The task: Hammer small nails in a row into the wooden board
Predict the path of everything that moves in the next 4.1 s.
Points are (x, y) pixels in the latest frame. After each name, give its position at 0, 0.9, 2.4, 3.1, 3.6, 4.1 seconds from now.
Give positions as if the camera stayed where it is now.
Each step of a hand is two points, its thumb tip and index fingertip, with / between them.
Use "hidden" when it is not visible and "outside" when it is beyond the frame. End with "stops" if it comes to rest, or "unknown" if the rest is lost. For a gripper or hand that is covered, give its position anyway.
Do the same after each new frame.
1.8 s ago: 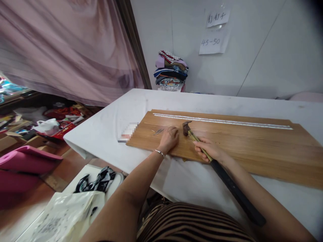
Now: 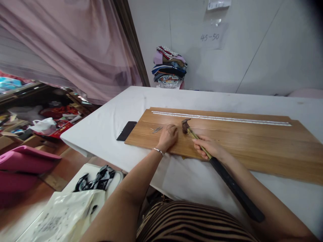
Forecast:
claw hammer with yellow and black handle: (212, 159) (212, 159) hidden (160, 159) (159, 158) (157, 158)
right hand: (189, 140)/(196, 142) (189, 141)/(196, 142) (200, 133)/(195, 125) (235, 127)/(231, 125) stops

